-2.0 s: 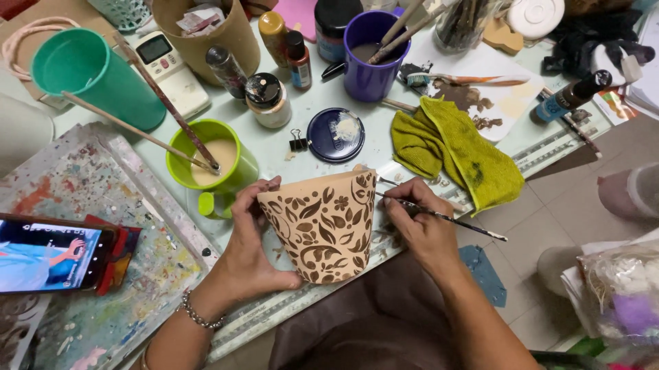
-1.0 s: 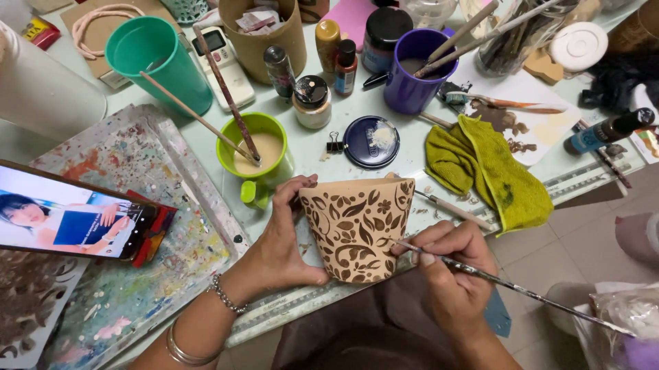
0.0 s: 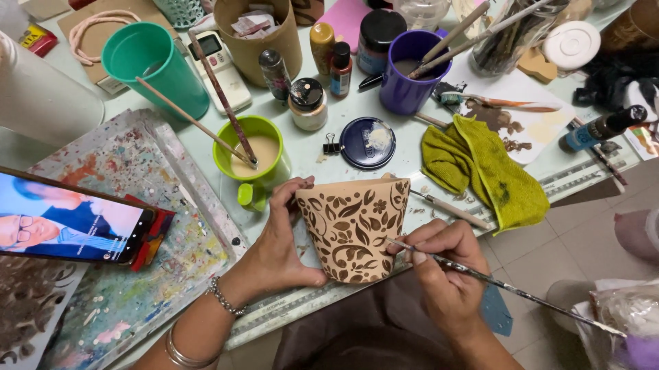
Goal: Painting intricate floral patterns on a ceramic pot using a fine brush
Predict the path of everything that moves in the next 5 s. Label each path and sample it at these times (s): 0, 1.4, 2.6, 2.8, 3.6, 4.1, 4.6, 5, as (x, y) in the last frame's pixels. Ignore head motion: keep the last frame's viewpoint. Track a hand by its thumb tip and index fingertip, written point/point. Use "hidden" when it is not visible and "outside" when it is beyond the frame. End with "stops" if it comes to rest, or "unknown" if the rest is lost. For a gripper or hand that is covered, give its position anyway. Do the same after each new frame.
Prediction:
long fine paintbrush with dark paint-speckled handle: (502, 286) (494, 307) (486, 308) (487, 310) (480, 312) (500, 252) (468, 232) (480, 303)
right hand: (419, 253)/(425, 252) (427, 264)/(435, 263) (418, 268)/(422, 268) (417, 271)/(422, 271) (413, 276)/(417, 275) (447, 222)/(446, 223) (413, 213)/(414, 214) (433, 277)/(446, 278)

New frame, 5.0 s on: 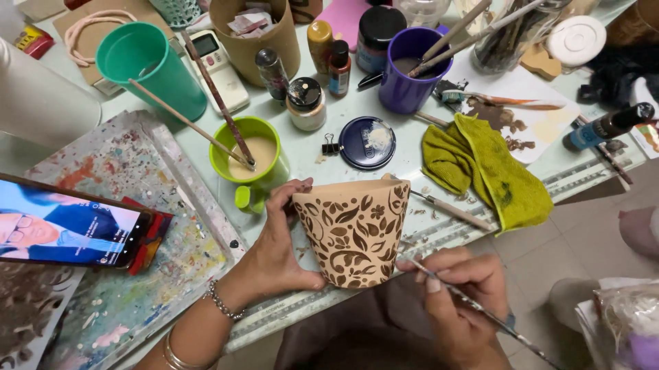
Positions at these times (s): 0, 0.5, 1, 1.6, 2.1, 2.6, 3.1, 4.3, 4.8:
beige ceramic pot with brown floral pattern: (354, 233) (353, 233) (353, 233) (353, 234) (353, 233) (353, 233) (352, 233) (328, 220) (354, 239)
long fine paintbrush with dark paint-speckled handle: (481, 309) (473, 314) (469, 311) (471, 313) (471, 315) (470, 316) (465, 318) (456, 226) (496, 242)
left hand: (324, 278)/(297, 188) (326, 277)/(298, 189) (325, 277)/(297, 188) (325, 278)/(297, 188) (326, 278)/(298, 188) (326, 277)/(299, 188) (327, 279)/(298, 188) (330, 276)/(255, 188) (332, 284)/(288, 195)
right hand: (433, 283)/(446, 284) (424, 274)/(435, 278) (419, 275)/(427, 277) (420, 277)/(426, 278) (417, 279)/(422, 281) (418, 287)/(422, 285) (414, 289)/(419, 286) (408, 201)/(407, 201) (451, 201)/(451, 201)

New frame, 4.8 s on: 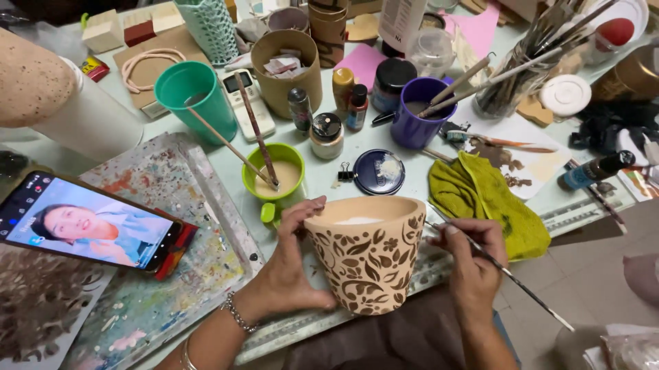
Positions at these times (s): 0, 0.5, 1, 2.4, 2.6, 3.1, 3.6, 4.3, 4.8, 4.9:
long fine paintbrush with dark paint-speckled handle: (496, 265) (501, 339) (461, 323) (460, 322) (460, 326) (485, 330) (479, 326) stops
left hand: (344, 297)/(311, 211) (340, 301)/(328, 221) (341, 302)/(329, 223) stops
right hand: (455, 227)/(455, 226) (464, 316)/(471, 311) (428, 296)/(436, 297) (428, 295)/(433, 294) (426, 300)/(431, 300) (443, 306)/(451, 303) (433, 295)/(440, 293) (432, 293)/(439, 290) (448, 296)/(454, 296) (450, 294)/(457, 294)

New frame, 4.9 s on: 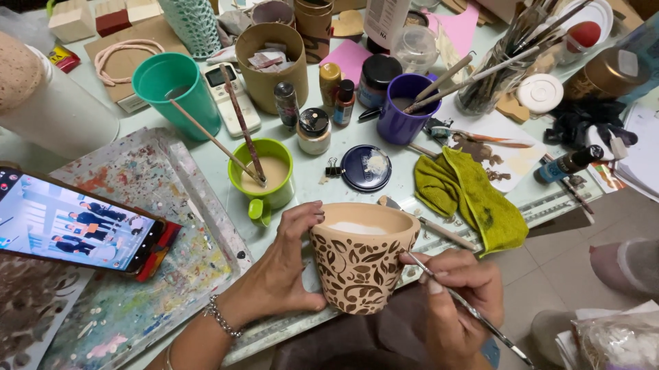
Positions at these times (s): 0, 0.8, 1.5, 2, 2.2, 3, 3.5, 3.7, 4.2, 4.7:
long fine paintbrush with dark paint-speckled handle: (468, 308) (467, 312) (459, 309) (457, 310) (466, 308) (461, 311) (489, 311) (489, 311) (490, 309) (481, 315)
right hand: (437, 282)/(444, 283) (426, 281)/(433, 282) (423, 283)/(430, 283) (424, 284)/(430, 285) (431, 280)/(437, 281) (425, 283)/(430, 282) (431, 279)/(438, 276) (430, 279)/(438, 276) (433, 274)/(443, 273) (430, 284)/(434, 283)

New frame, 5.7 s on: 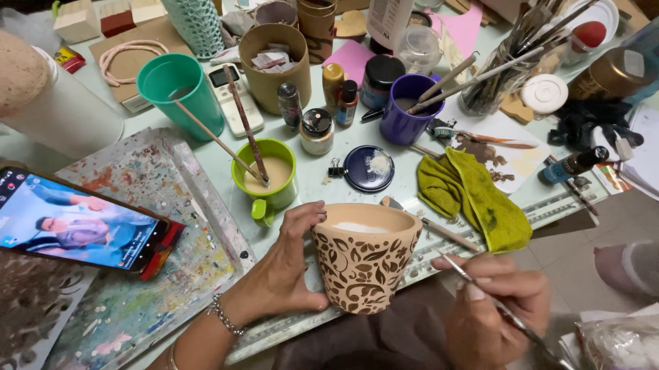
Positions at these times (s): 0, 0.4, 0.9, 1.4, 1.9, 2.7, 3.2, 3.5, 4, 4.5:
long fine paintbrush with dark paint-speckled handle: (506, 312) (539, 305) (477, 312) (419, 302) (426, 298) (434, 294) (432, 297) (433, 295) (437, 298) (425, 299)
right hand: (477, 293)/(486, 294) (516, 279)/(533, 286) (459, 299)/(465, 293) (401, 289)/(410, 292) (402, 280)/(411, 285) (407, 273)/(416, 274) (405, 278)/(416, 281) (407, 274)/(415, 275) (415, 279)/(422, 281) (406, 282)/(412, 287)

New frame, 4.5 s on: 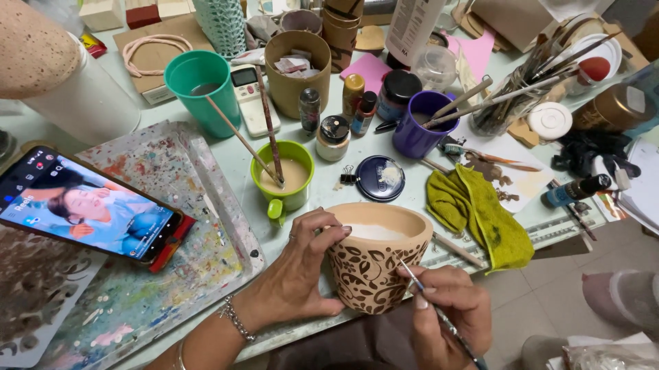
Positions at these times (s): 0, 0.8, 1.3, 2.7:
long fine paintbrush with dark paint-speckled handle: (442, 313) (431, 313) (426, 313) (484, 316)
right hand: (423, 295)/(429, 300) (415, 299)/(422, 301) (408, 303)/(418, 301) (473, 303)/(485, 303)

